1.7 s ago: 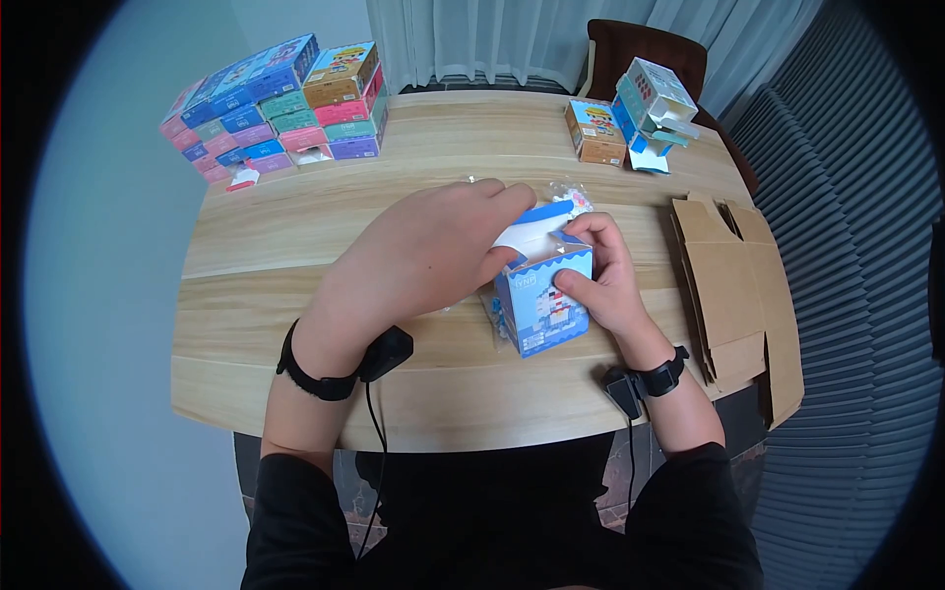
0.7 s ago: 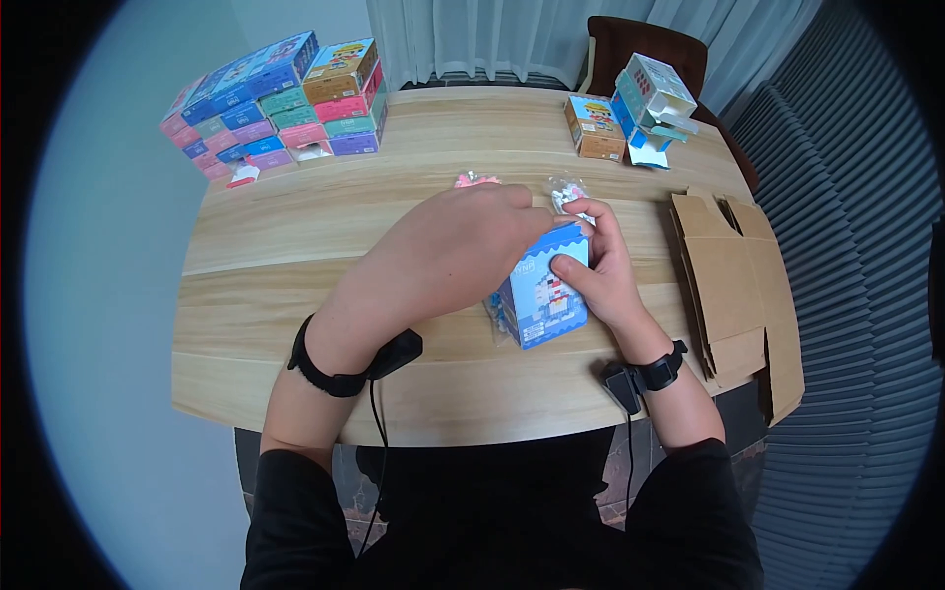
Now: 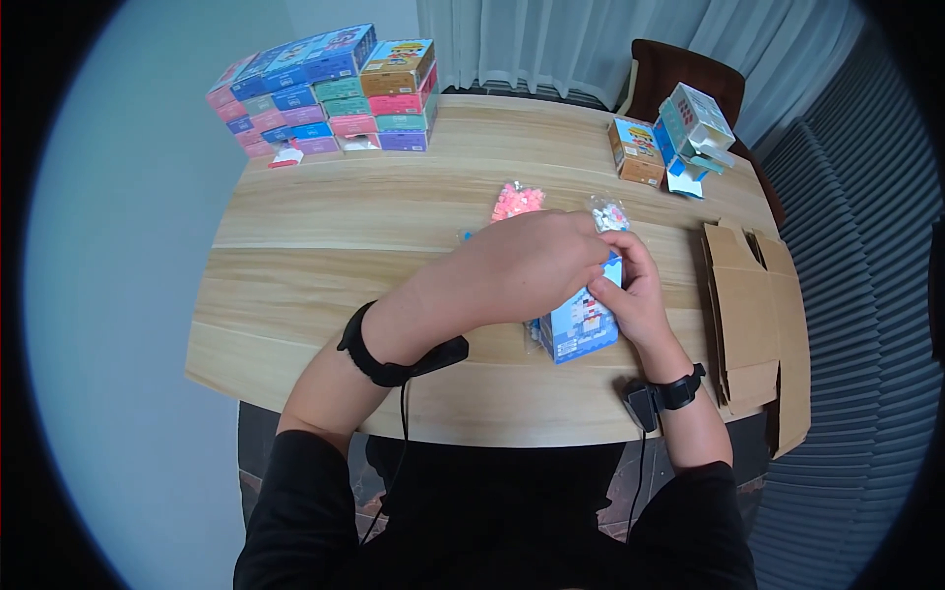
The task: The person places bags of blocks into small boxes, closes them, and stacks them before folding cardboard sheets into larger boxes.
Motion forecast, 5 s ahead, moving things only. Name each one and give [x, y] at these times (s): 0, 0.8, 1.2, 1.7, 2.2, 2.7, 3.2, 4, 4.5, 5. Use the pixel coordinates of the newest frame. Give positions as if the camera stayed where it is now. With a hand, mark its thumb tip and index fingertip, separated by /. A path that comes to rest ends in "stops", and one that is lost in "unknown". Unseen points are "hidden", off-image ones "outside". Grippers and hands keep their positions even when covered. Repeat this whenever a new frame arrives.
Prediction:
blue cartoon box: [580, 310] [579, 242] [588, 229] [596, 217] [450, 45] [415, 45] [394, 44] stops
left hand: [589, 277]/[596, 264] [576, 192]/[573, 176] [413, 166]/[424, 185] [351, 188]/[347, 207] [350, 190]/[336, 215] [352, 190]/[338, 214] [356, 191]/[342, 214] stops
right hand: [588, 282]/[599, 235] [602, 262]/[607, 213] [614, 255]/[615, 212] [622, 246]/[609, 204] [472, 44]/[462, 54] [423, 32]/[428, 45] [398, 32]/[412, 46] [552, 135]/[550, 136] [648, 188]/[660, 170] [629, 178]/[636, 154]

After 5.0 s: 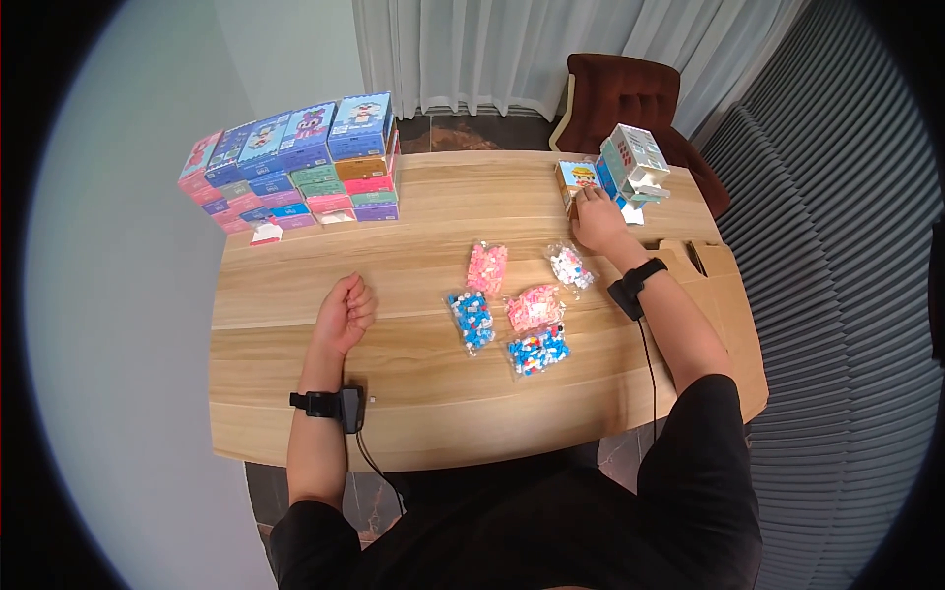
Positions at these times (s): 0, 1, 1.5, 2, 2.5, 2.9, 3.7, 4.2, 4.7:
brown cartoon box: [577, 184] [552, 234] [510, 302] [519, 329] [521, 307] [550, 284] [535, 317] [521, 333] [509, 339]
bag of blue and white blocks: [472, 320] [472, 320] [472, 320] [473, 320] [474, 321] [474, 321] [459, 281] [463, 296] [469, 291]
left hand: [355, 274]/[348, 298] [357, 273]/[352, 297] [435, 307]/[437, 279] [500, 357]/[538, 291] [526, 335]/[502, 273] [474, 320]/[452, 301] [453, 295]/[435, 267] [451, 305]/[437, 279] [459, 306]/[448, 279]
right hand: [578, 221]/[582, 197] [571, 266]/[578, 218] [563, 292]/[520, 285] [551, 297]/[504, 301] [534, 343]/[516, 295] [589, 274]/[531, 266] [578, 290]/[514, 286] [557, 315]/[511, 311] [549, 329]/[502, 323]

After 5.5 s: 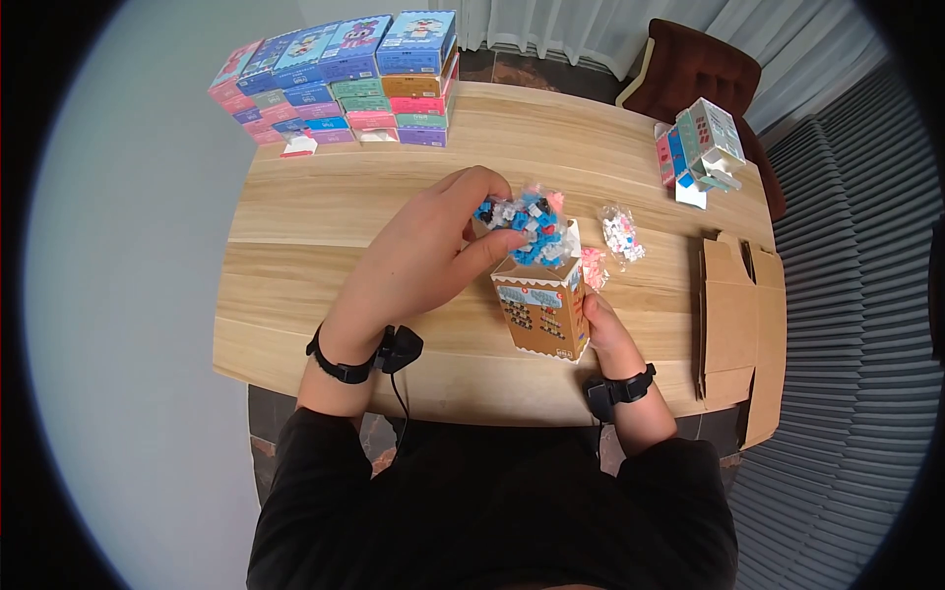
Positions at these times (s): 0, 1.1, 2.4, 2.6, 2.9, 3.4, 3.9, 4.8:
brown cartoon box: [543, 304] [542, 301] [548, 301] [556, 297] [567, 294] [557, 281] [549, 299] [542, 302]
bag of blue and white blocks: [527, 229] [512, 243] [538, 256] hidden hidden hidden hidden hidden
left hand: [521, 239]/[499, 202] [500, 254]/[493, 223] [523, 253]/[535, 221] [520, 273]/[533, 250] [522, 255]/[533, 230] [542, 265]/[551, 223] [536, 234]/[541, 204] [518, 259]/[520, 251]
right hand: [591, 298]/[539, 280] [587, 299]/[536, 277] [595, 295]/[545, 274] [602, 289]/[553, 272] [602, 273]/[546, 264] [600, 273]/[590, 230] [566, 297]/[575, 251] [562, 295]/[573, 239]

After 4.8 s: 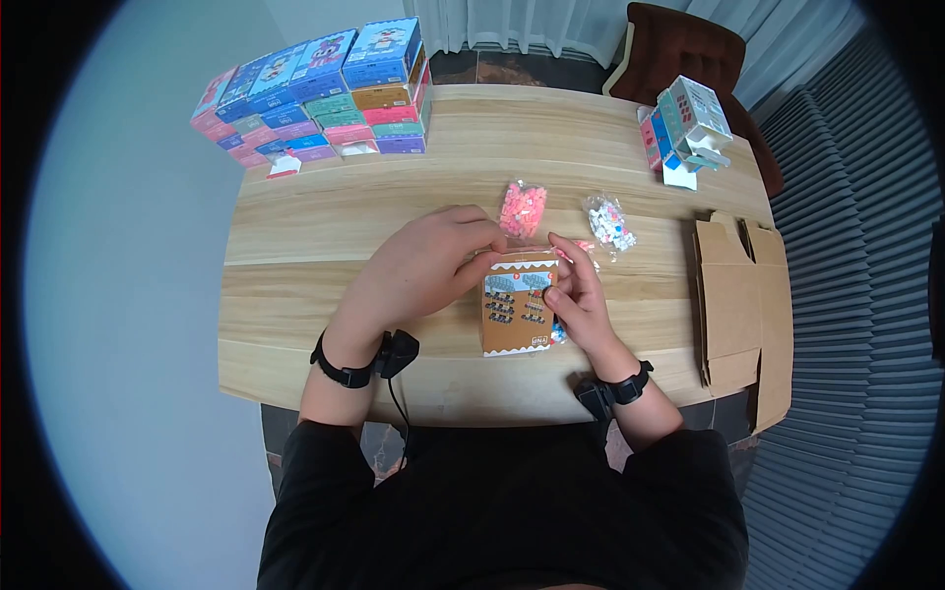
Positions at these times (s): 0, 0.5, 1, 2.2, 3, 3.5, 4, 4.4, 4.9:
brown cartoon box: [518, 302] [519, 306] [525, 261] [465, 127] [447, 123] stops
grey cartoon box: [698, 111] [698, 111] [698, 111] [698, 111] [698, 111] [698, 111] [698, 111] [705, 105] [701, 153]
left hand: [491, 261]/[494, 252] [500, 276]/[513, 261] [469, 197]/[481, 198] [370, 199]/[365, 217] stops
right hand: [545, 293]/[552, 234] [547, 294]/[549, 250] [547, 288]/[556, 228] [472, 126]/[488, 117] [469, 136]/[471, 127] [600, 170]/[597, 149] [698, 172]/[715, 146] [704, 164]/[712, 149] [736, 180]/[742, 173]

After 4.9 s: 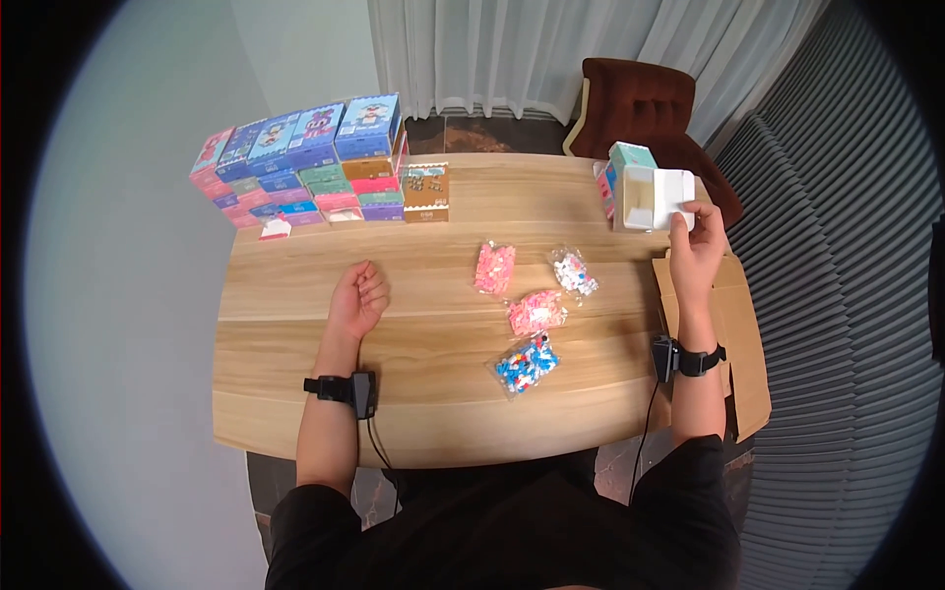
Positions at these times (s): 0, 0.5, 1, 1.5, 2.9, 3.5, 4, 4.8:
grey cartoon box: [647, 198] [577, 296] [566, 305] [560, 307] [540, 374] [536, 379] [533, 355] [529, 358]
bag of blue, white and red blocks: [526, 363] [526, 363] [526, 363] [531, 363] [523, 302] [528, 331] [530, 342] [534, 359]
left hand: [366, 261]/[361, 280] [367, 261]/[362, 280] [433, 295]/[435, 307] [534, 384]/[522, 345] [522, 302]/[521, 263] [533, 335]/[547, 302] [528, 327]/[538, 321] [522, 367]/[518, 362]
right hand: [677, 216]/[681, 208] [610, 269]/[606, 253] [615, 282]/[598, 277] [613, 279]/[596, 291] [557, 342]/[551, 314] [543, 346]/[541, 320] [566, 326]/[559, 297] [552, 321]/[548, 296]

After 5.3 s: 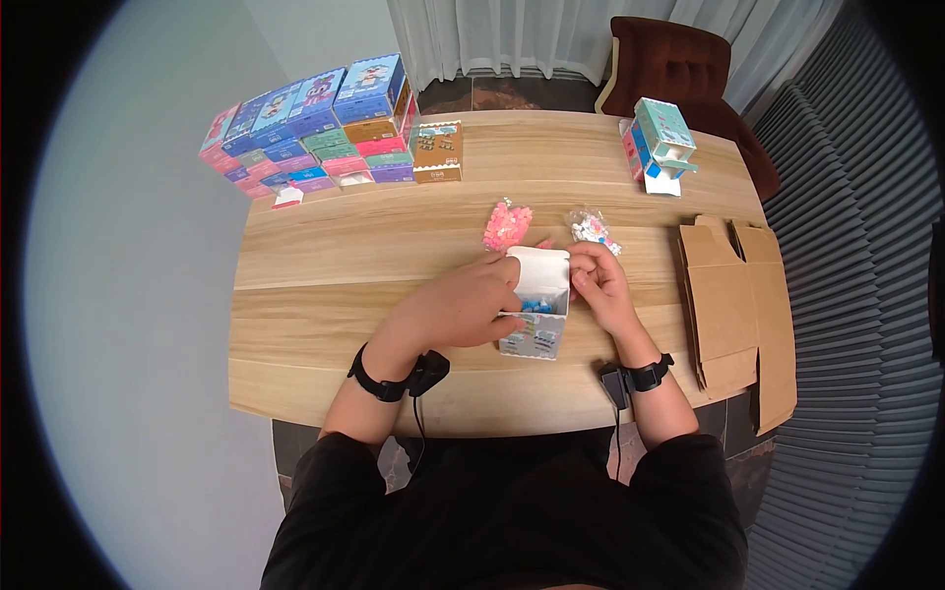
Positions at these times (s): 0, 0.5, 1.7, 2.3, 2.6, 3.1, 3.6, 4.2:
grey cartoon box: [534, 319] [520, 322] [518, 336] [508, 337] [517, 324] [522, 314] [521, 313] [527, 307]
left hand: [519, 328]/[502, 319] [520, 321]/[513, 304] [507, 284]/[511, 277] [508, 276]/[509, 271] [503, 273]/[505, 265] [499, 270]/[502, 262] [497, 271]/[496, 266] [514, 295]/[510, 287]
right hand: [574, 275]/[568, 251] [547, 323]/[550, 292] [545, 333]/[541, 316] [546, 336]/[553, 329] [544, 323]/[543, 311] [543, 319]/[545, 293] [542, 323]/[544, 291] [545, 320]/[554, 278]

